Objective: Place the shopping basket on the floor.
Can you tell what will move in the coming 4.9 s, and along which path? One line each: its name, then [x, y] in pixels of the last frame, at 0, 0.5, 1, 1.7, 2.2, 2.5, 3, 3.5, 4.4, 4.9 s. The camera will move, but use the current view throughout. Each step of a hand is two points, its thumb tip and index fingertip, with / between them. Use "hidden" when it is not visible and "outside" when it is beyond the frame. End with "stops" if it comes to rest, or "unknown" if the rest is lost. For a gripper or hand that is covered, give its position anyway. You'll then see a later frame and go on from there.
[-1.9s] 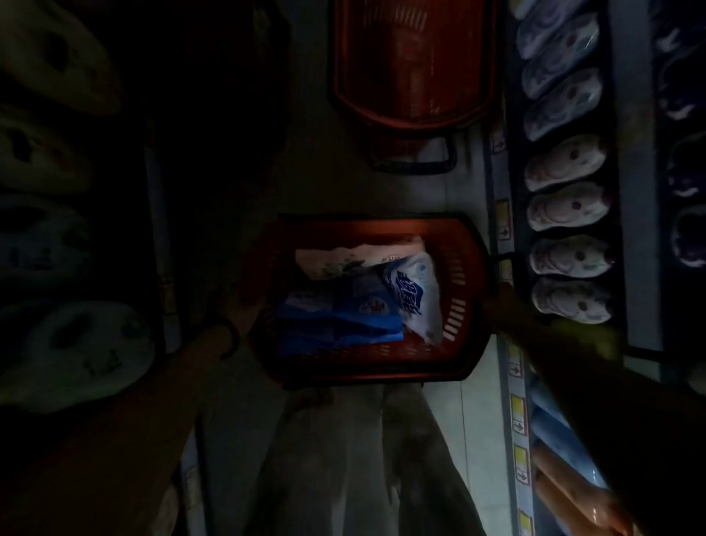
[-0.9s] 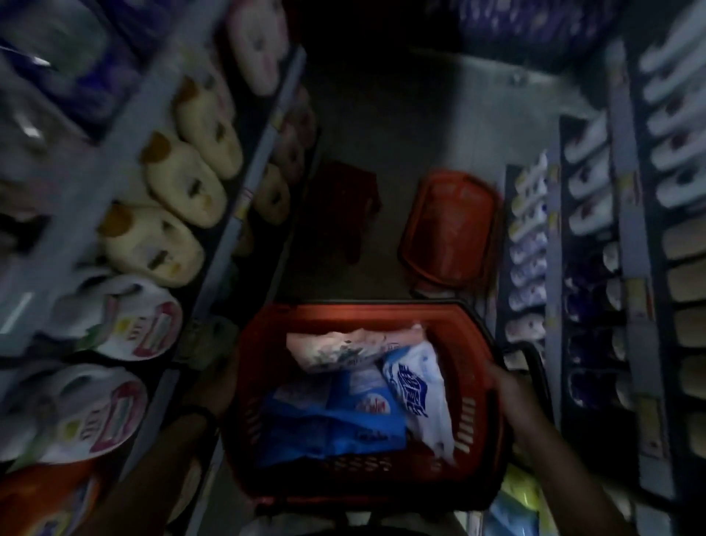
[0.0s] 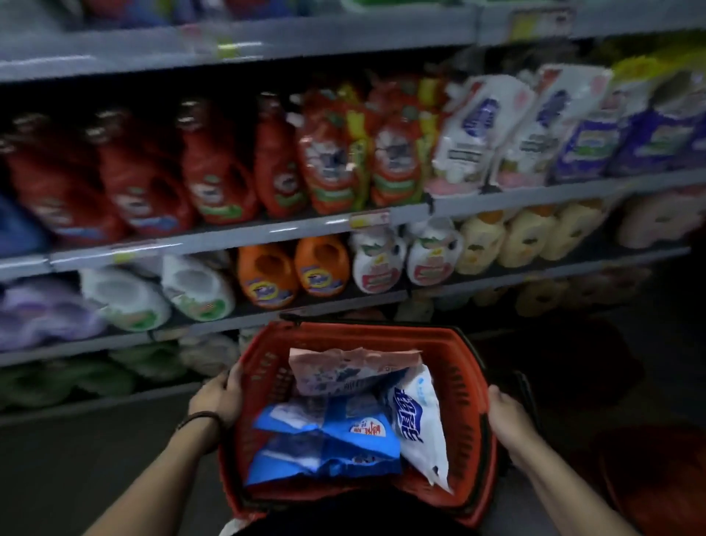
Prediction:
red shopping basket with packets: [359, 420] outside outside outside outside outside outside outside hidden hidden
left hand: [237, 361]/[238, 384] outside outside outside outside outside outside outside unknown
right hand: [493, 388]/[478, 404] [253, 343]/[279, 350] [22, 349]/[57, 350] outside outside outside outside outside unknown

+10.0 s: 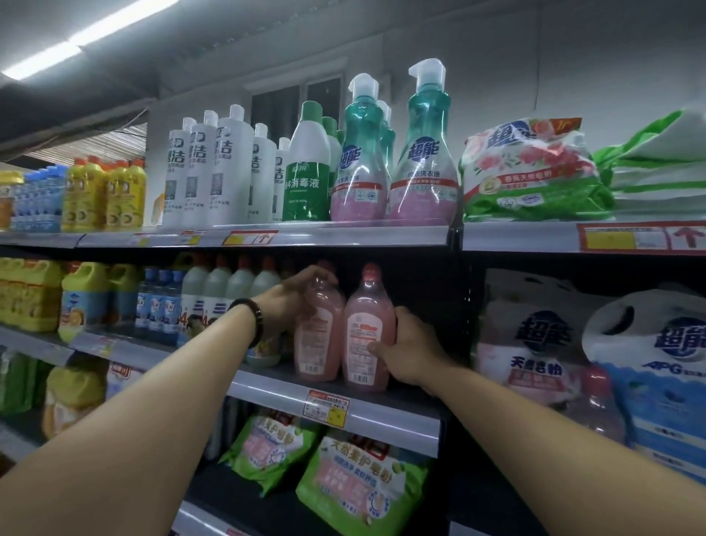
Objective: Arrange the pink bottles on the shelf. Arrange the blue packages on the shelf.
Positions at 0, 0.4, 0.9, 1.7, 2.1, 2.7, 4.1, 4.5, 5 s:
pink bottle: [318, 329] [318, 327] [312, 312] [309, 324] stops
pink bottle: [596, 414] [596, 414] [596, 414] [590, 427] [515, 391] [415, 335] [402, 337] stops
blue and white detergent pouch: [660, 392] [660, 392] [660, 392] [660, 392] [660, 392] [660, 392] [669, 417] [654, 414] outside
left hand: [301, 310]/[329, 286] [334, 300]/[326, 282] [345, 321]/[336, 302] [464, 401]/[457, 405] [393, 383]/[386, 391] [382, 404]/[387, 385] outside/[594, 411] outside/[652, 439] outside
right hand: [371, 346]/[381, 320] [364, 346]/[375, 319] [389, 355]/[400, 336] [547, 460]/[621, 437] [511, 431]/[529, 386] [412, 347]/[428, 331] outside outside outside

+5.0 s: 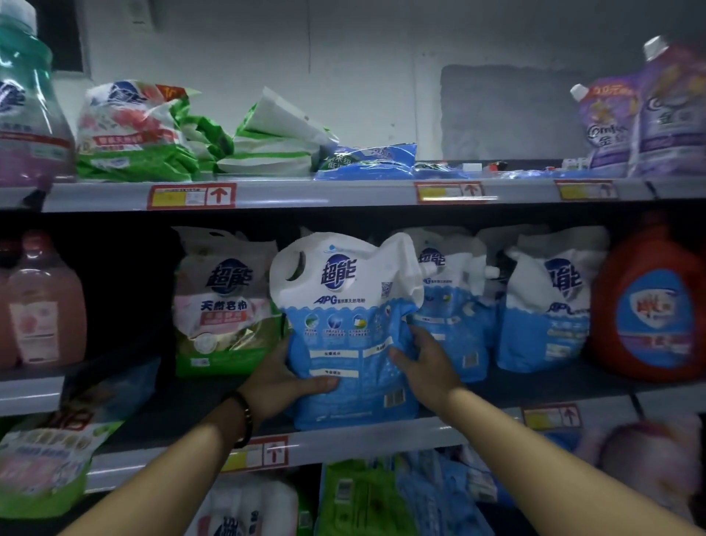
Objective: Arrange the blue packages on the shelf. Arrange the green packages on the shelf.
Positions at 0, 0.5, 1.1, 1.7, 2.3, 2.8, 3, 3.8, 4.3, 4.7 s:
blue and white detergent pouch: [351, 329] [427, 323] [530, 314] [565, 309] stops
green and blue detergent bag: [397, 497] [397, 497] [397, 497] [397, 497] [397, 497] [397, 497] [397, 497] [407, 500] [396, 533] outside
left hand: [331, 387]/[323, 346] [434, 378]/[412, 337] [542, 359]/[513, 329] [556, 350]/[533, 333] [431, 458]/[437, 460] outside outside outside outside outside
right hand: [390, 344]/[393, 328] [476, 337]/[486, 322] [532, 350]/[578, 315] [552, 344]/[587, 314] [464, 439]/[456, 424] outside outside [392, 494]/[384, 501] [411, 534]/[406, 532] outside

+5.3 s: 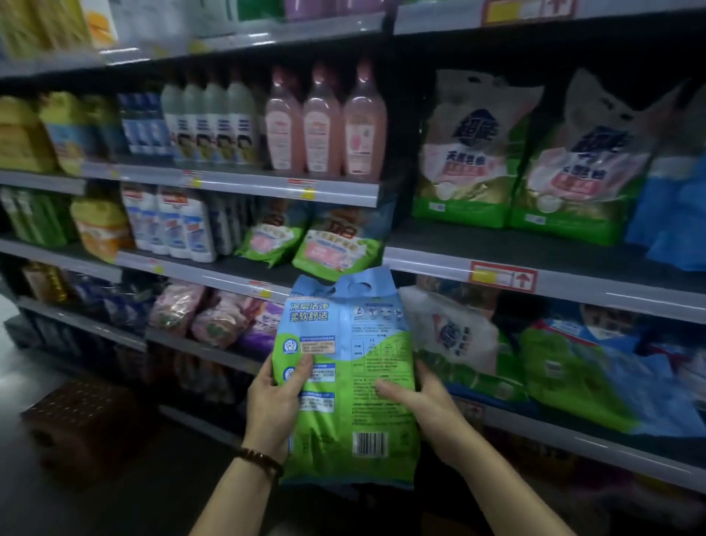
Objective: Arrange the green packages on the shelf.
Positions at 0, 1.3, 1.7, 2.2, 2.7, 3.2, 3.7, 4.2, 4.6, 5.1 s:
green and blue detergent bag: [345, 378] [261, 240] [258, 243] stops
green and blue detergent bag: [601, 381] [601, 381] [601, 381] [601, 381] [601, 381] [601, 381] [585, 390] [590, 390] [587, 396] [536, 443]
left hand: [314, 363]/[310, 355] [260, 252]/[258, 231] [261, 258]/[255, 241] [292, 282]/[289, 287] [431, 362]/[427, 359] [560, 416]/[556, 404] [573, 419]/[574, 412] [551, 414]/[559, 419] [539, 375]/[552, 370] [536, 385]/[523, 405]
right hand: [373, 385]/[384, 359] [269, 231]/[273, 225] [258, 247]/[267, 238] [296, 284]/[298, 277] [443, 363]/[439, 363] [591, 409]/[587, 417] [602, 371]/[578, 373] [585, 371]/[608, 378] [633, 382]/[634, 380] [600, 426]/[596, 401]

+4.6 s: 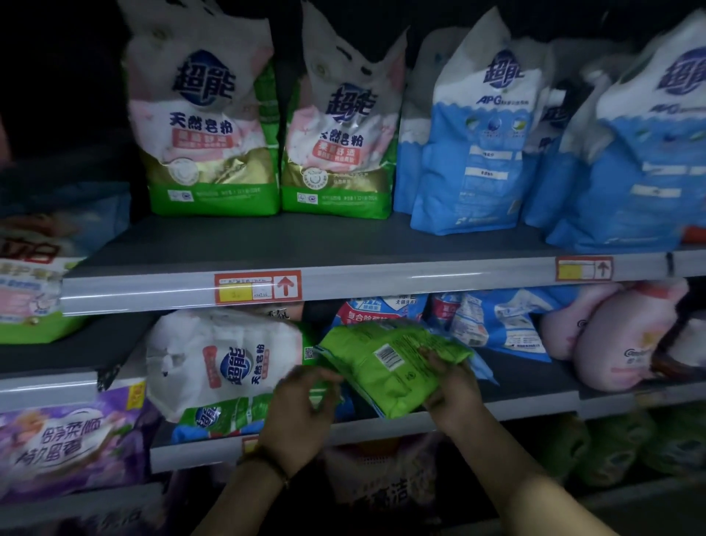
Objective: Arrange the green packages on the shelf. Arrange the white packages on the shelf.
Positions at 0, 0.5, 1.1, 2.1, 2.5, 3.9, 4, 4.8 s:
green and blue detergent bag: [399, 362] [354, 452] [153, 470] outside outside outside stops
white and green soap powder bag: [234, 367] [234, 367] [234, 367] [234, 367] [234, 367] [242, 368] [241, 370] [249, 366]
left hand: [335, 389]/[344, 382] [314, 431]/[315, 446] outside outside outside [230, 401]/[221, 420] [232, 392]/[226, 412] [216, 363]/[226, 359]
right hand: [421, 355]/[423, 350] [389, 449]/[384, 415] [135, 534]/[170, 451] outside outside/[40, 267] [248, 444]/[241, 415] [259, 456]/[248, 426] [305, 426]/[304, 393]

